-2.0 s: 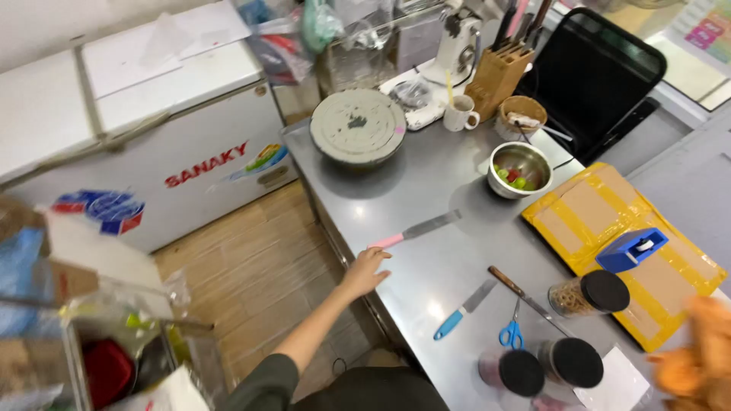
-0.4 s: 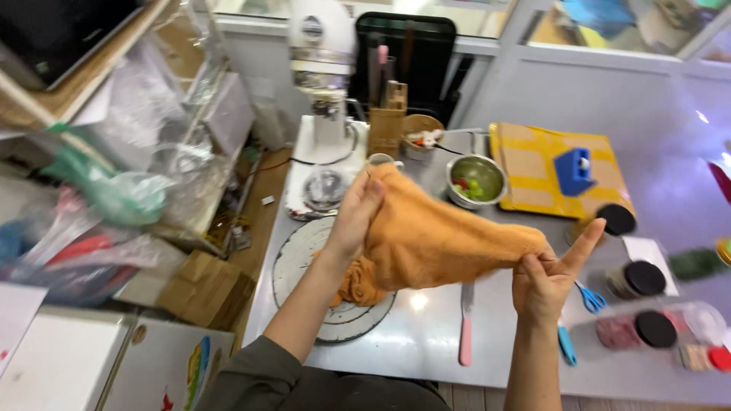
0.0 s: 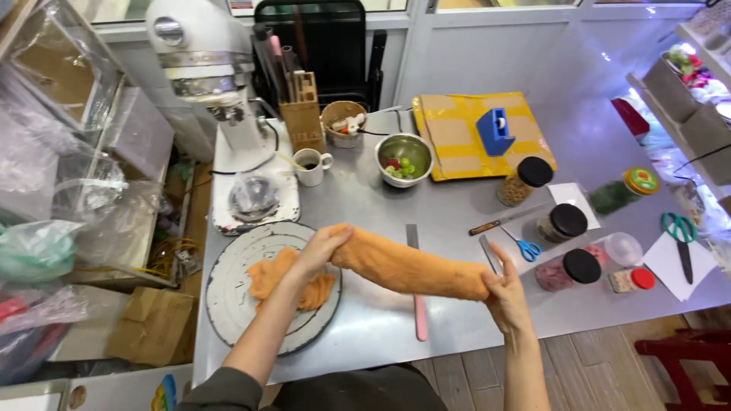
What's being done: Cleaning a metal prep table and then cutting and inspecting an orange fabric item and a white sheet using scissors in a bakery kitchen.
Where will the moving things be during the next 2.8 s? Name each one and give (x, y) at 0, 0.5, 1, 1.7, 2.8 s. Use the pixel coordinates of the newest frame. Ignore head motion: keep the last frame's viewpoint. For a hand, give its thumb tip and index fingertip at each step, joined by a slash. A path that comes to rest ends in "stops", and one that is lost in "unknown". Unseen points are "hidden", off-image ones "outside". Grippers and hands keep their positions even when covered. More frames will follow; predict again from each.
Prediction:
orange wiping cloth: (409, 268) (442, 252) (461, 218) (482, 201) (213, 354)
pink-handled spatula: (418, 299) (418, 299) (418, 299) (418, 299) (429, 266)
left hand: (353, 230)/(364, 237) (392, 221)/(379, 188) (390, 210)/(394, 190) (374, 179)/(420, 171) (249, 353)/(223, 341)
right hand: (480, 275)/(491, 244) (508, 240)/(512, 212) (531, 204)/(527, 189) (564, 186)/(527, 172) (437, 296)/(442, 277)

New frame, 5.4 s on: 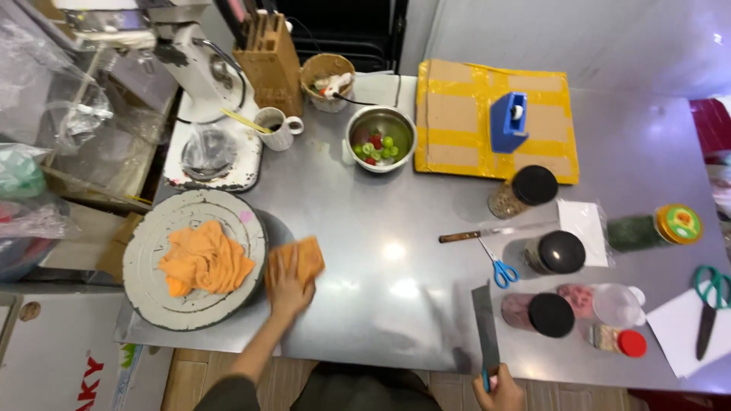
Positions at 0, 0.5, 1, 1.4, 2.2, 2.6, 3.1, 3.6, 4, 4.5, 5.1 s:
orange wiping cloth: (297, 260) (404, 213) outside (430, 285) (239, 336) (295, 325) (300, 307) (401, 314) (444, 328) (399, 280) (284, 266)
pink-handled spatula: (485, 337) (520, 378) outside outside (356, 254) (395, 268) (390, 256) stops
blue-handled spatula: (485, 374) (509, 406) outside (566, 402) (372, 252) (369, 257) stops
wooden-handled long knife: (485, 233) (485, 233) (485, 233) (485, 233) (485, 233) (485, 233) (493, 233) (436, 277) (450, 270) (397, 289) (413, 267)
left hand: (314, 280)/(297, 251) (409, 234)/(419, 217) (509, 404)/outside (435, 311)/(453, 296) (262, 350)/(252, 325) (312, 352)/(323, 322) (311, 318)/(318, 298) (378, 289)/(400, 286) (436, 326)/(442, 311) (393, 270)/(392, 261) (246, 279)/(273, 255)

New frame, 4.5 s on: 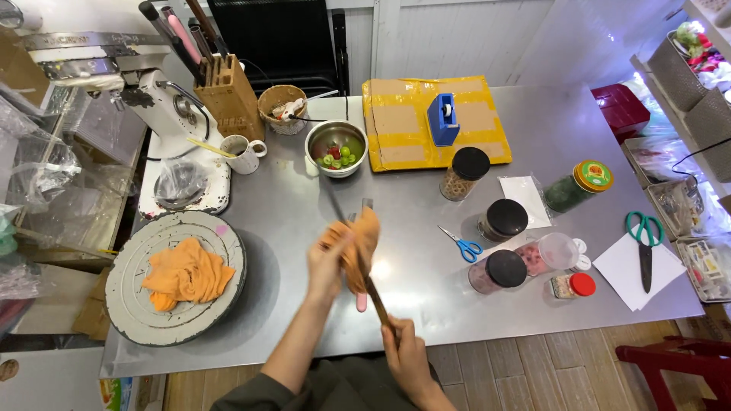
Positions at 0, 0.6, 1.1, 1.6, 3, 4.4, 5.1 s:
orange wiping cloth: (355, 245) (251, 246) (344, 335) (339, 319) (458, 199) (495, 204) (479, 223)
wooden-handled long knife: (363, 268) (380, 255) (367, 249) stops
small blue scissors: (464, 245) (464, 245) (439, 232) (512, 274) hidden hidden hidden
black-lidded jar of dark pink pieces: (498, 272) (498, 272) (498, 272) (489, 268) (574, 173) stops
black-lidded jar with dark contents: (503, 220) (503, 220) (503, 220) (503, 220) (503, 220) (503, 220) (566, 209)
small red-lidded jar: (572, 285) (572, 285) (572, 285) (572, 285) (572, 285) (593, 233) (589, 246)
flat white packet: (524, 200) (524, 200) (524, 200) (524, 200) (553, 201) (659, 250) (659, 250)
left hand: (348, 236)/(347, 231) (217, 260)/(239, 236) (300, 317)/(344, 315) (321, 305)/(339, 287) (458, 179)/(452, 163) (534, 219)/(532, 206) (508, 231)/(502, 230)
right hand: (388, 328)/(393, 318) (406, 297)/(410, 294) (438, 235)/(443, 233) (478, 279)/(516, 253) (561, 207)/(577, 196) (613, 219)/(627, 209) (569, 204)/(591, 189)

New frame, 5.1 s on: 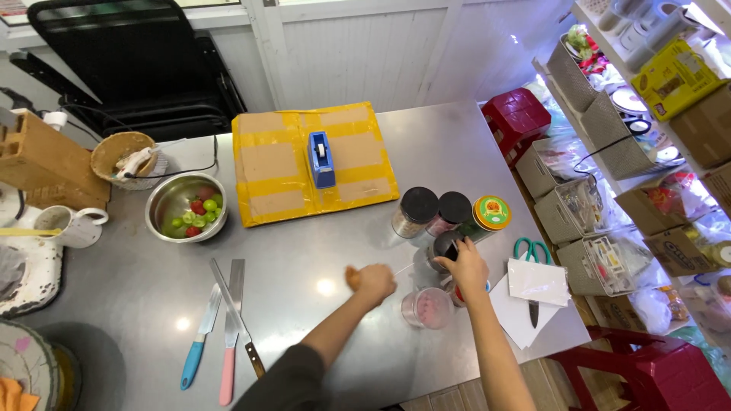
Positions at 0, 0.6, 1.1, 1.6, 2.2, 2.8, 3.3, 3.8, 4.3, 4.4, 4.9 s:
orange wiping cloth: (359, 277) (351, 335) (277, 246) (335, 381) (342, 299) (468, 347) (424, 382) (379, 375) (467, 373) (460, 374) (415, 382)
small blue scissors: hidden hidden (470, 343) (464, 344) (456, 347) (539, 375) (504, 367) (476, 361) outside outside outside
clear jar of pink candies: (427, 308) (427, 308) (427, 308) (427, 308) (411, 293) (413, 253) stops
left hand: (388, 283)/(384, 281) (365, 321)/(363, 307) (307, 258)/(285, 232) (342, 392)/(346, 364) (361, 327)/(356, 296) (474, 376)/(486, 346) (423, 410)/(439, 383) (395, 405)/(396, 372) (458, 399)/(483, 379) (446, 395)/(472, 380) (401, 402)/(429, 391)
right hand: (436, 258)/(458, 238) (494, 280)/(491, 276) (468, 336)/(467, 328) unknown

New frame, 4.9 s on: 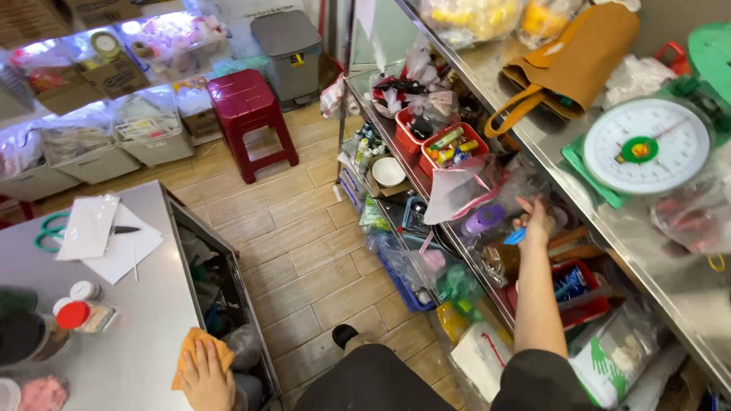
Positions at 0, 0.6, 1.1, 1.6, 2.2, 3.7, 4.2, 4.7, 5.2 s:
orange wiping cloth: (202, 356) outside outside outside outside outside outside outside (214, 362)
small blue scissors: (516, 235) (344, 354) outside outside outside outside outside stops
left hand: (229, 365)/(209, 342) outside outside outside outside outside outside outside outside
right hand: (535, 199)/(527, 202) (341, 352)/(344, 354) outside outside outside outside outside outside (200, 369)/(194, 351)

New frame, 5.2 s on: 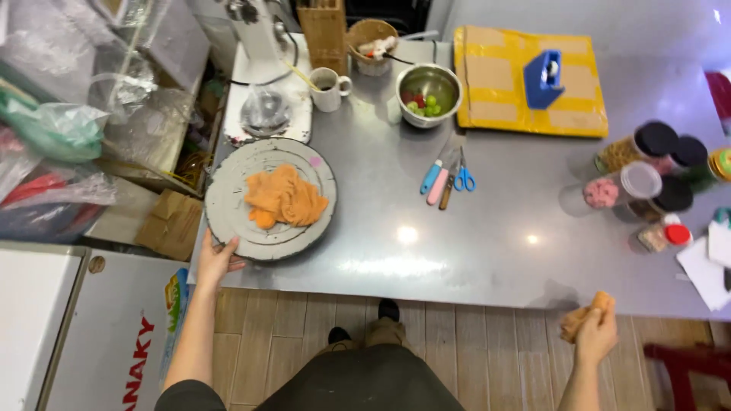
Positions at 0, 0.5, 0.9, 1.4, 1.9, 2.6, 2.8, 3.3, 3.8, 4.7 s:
orange wiping cloth: (587, 316) (388, 283) (244, 260) (240, 149) (282, 238) (271, 239) (301, 251) (252, 264) (386, 227) (328, 117)
round grey cake turntable: (271, 199) (351, 190) (367, 192) (367, 192) (367, 192) (367, 192) (367, 192) (367, 192) (329, 203) (223, 219)
small metal scissors: hidden (246, 154) (246, 154) (206, 184) (140, 247) (166, 255) (154, 251) (252, 206) (245, 203) (139, 233)
left hand: (236, 235)/(219, 222) (309, 233)/(278, 224) (233, 177)/(231, 170) (188, 197)/(190, 190) (134, 259)/(135, 254) (162, 269)/(164, 264) (149, 256)/(155, 252) (247, 206)/(252, 212) (260, 202)/(258, 207) (159, 225)/(156, 235)
right hand: (589, 306)/(602, 303) (379, 284)/(374, 270) (228, 270)/(224, 263) (229, 149)/(232, 136) (242, 231)/(240, 223) (269, 240)/(266, 232) (299, 261)/(299, 251) (238, 274)/(231, 261) (383, 229)/(380, 218) (338, 111)/(326, 108)

